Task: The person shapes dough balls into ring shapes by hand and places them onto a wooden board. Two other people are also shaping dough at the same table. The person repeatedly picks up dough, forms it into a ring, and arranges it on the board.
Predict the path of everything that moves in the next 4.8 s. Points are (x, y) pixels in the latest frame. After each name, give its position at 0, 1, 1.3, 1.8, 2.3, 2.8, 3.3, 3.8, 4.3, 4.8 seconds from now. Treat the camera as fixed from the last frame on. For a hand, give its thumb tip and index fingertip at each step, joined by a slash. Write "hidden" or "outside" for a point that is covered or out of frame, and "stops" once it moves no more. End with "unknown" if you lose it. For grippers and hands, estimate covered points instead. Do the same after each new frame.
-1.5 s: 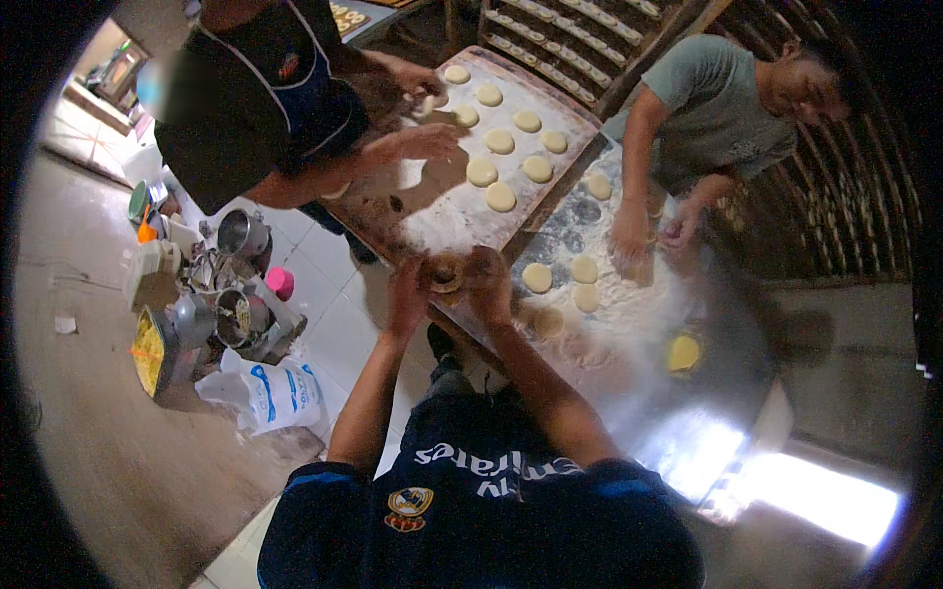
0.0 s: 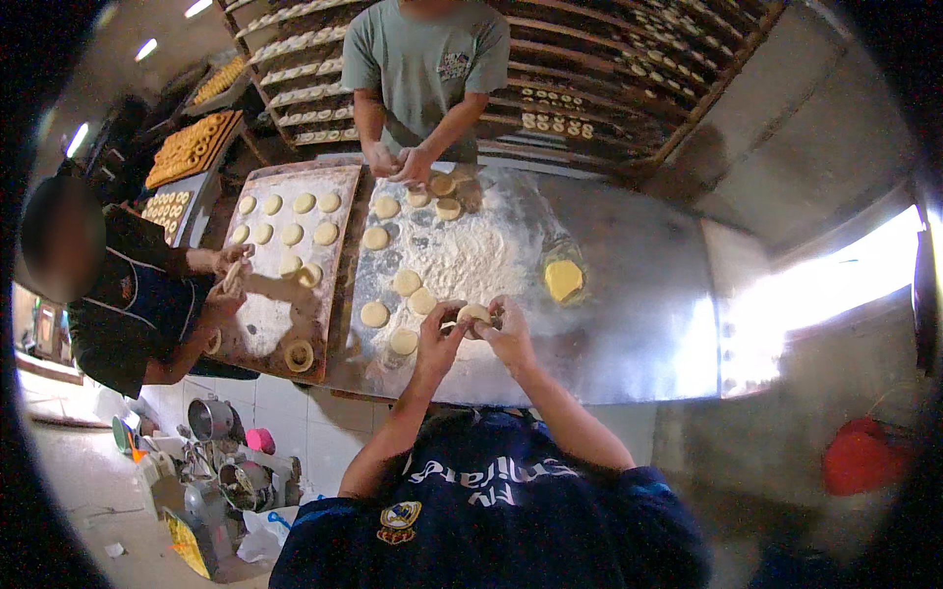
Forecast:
round dough piece: (473, 315) (464, 337) (440, 337) (388, 357) (297, 362) (280, 358) (267, 355) stops
round dough piece: (423, 302) (423, 302) (423, 302) (423, 302) (423, 302) (423, 302) (431, 302) (448, 309) (478, 303) (428, 338)
left hand: (468, 319)/(464, 306) (446, 302)/(449, 318) (413, 311)/(428, 324) (362, 341)/(372, 345) (288, 361)/(286, 352) (272, 356)/(265, 351) (297, 344)/(294, 337) (445, 310)/(443, 310) (456, 298)/(464, 281) (420, 313)/(415, 308)
right hand: (475, 324)/(488, 312) (480, 297)/(459, 313) (443, 307)/(435, 330) (377, 339)/(383, 361) (291, 352)/(303, 343) (353, 327)/(361, 320) (434, 305)/(444, 290) (453, 313)/(464, 303) (489, 286)/(484, 273) (435, 303)/(431, 323)

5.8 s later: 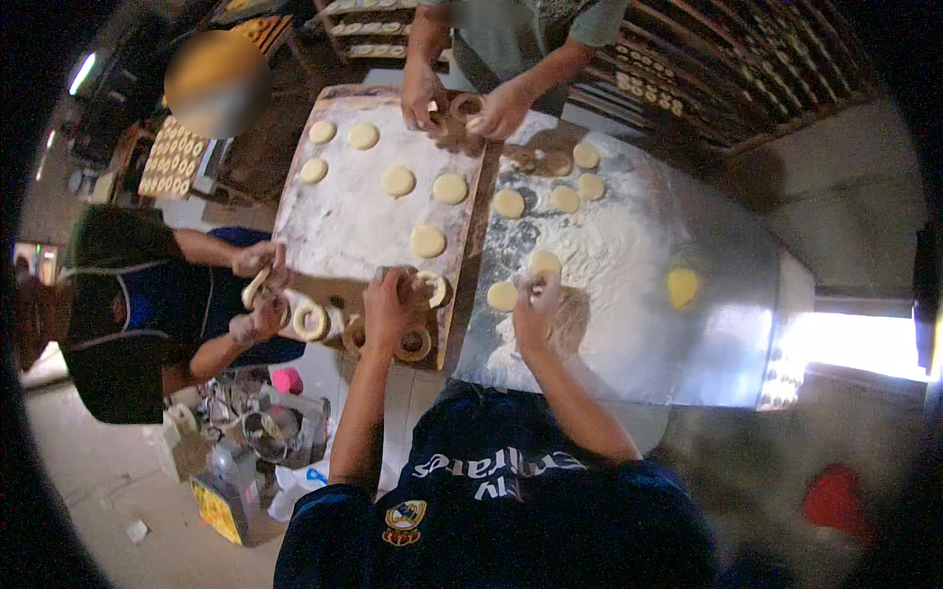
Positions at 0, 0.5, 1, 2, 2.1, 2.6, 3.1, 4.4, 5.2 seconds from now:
round dough piece: (544, 267) (543, 262) (563, 293) (584, 321) (573, 338) (493, 333) (387, 285) (377, 285) (377, 285)
round dough piece: (502, 296) (502, 296) (502, 296) (502, 296) (502, 296) (502, 296) (502, 296) (586, 294) (564, 323)
left hand: (407, 291)/(404, 273) (415, 270)/(408, 259) (557, 291)/(554, 286) (562, 288)/(562, 294) (568, 294)/(551, 302) (475, 313)/(467, 304) (371, 285)/(366, 273) (590, 302)/(579, 293) (566, 293)/(552, 309)
right hand: (527, 281)/(536, 275) (549, 266)/(559, 254) (566, 298)/(575, 288) (594, 288)/(578, 305) (577, 300)/(560, 321) (491, 303)/(484, 306) (415, 261)/(418, 247) (591, 289)/(595, 277) (580, 298)/(557, 304)

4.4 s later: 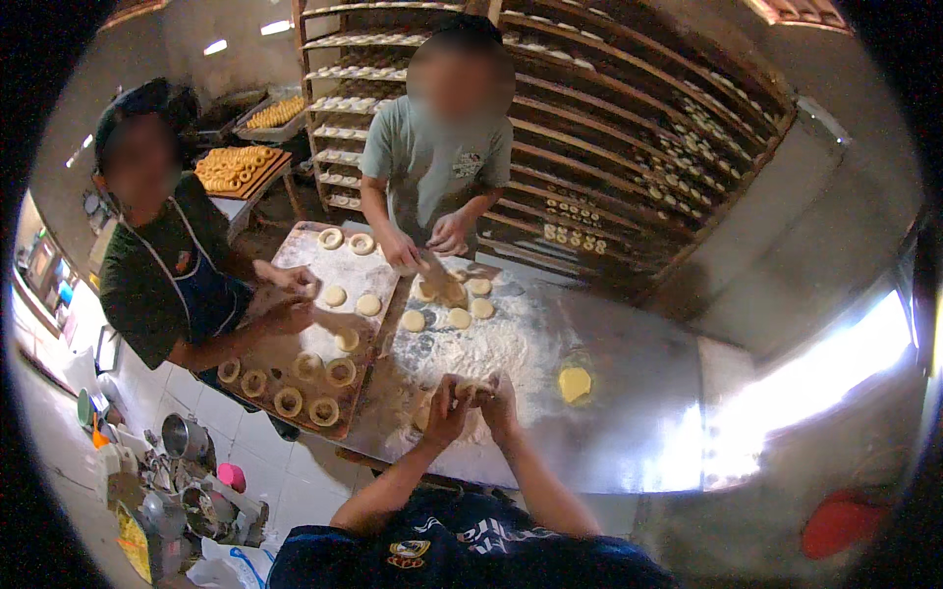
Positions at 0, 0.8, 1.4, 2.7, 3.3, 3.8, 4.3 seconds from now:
round dough piece: (471, 389) (444, 404) (341, 408) (276, 356) (276, 356) hidden hidden
round dough piece: (346, 339) (346, 339) (346, 339) (378, 347) (442, 385) (498, 401) (483, 402)
left hand: (468, 389)/(461, 384) (438, 373)/(434, 393) (328, 378)/(332, 383) (315, 350)/(313, 342) (433, 391)/(434, 389) (486, 393)/(496, 380) (473, 386)/(467, 384)
right hand: (480, 387)/(484, 378) (454, 381)/(441, 391) (340, 376)/(347, 397) (382, 355)/(395, 344) (441, 387)/(456, 384) (512, 394)/(507, 391) (499, 388)/(476, 391)

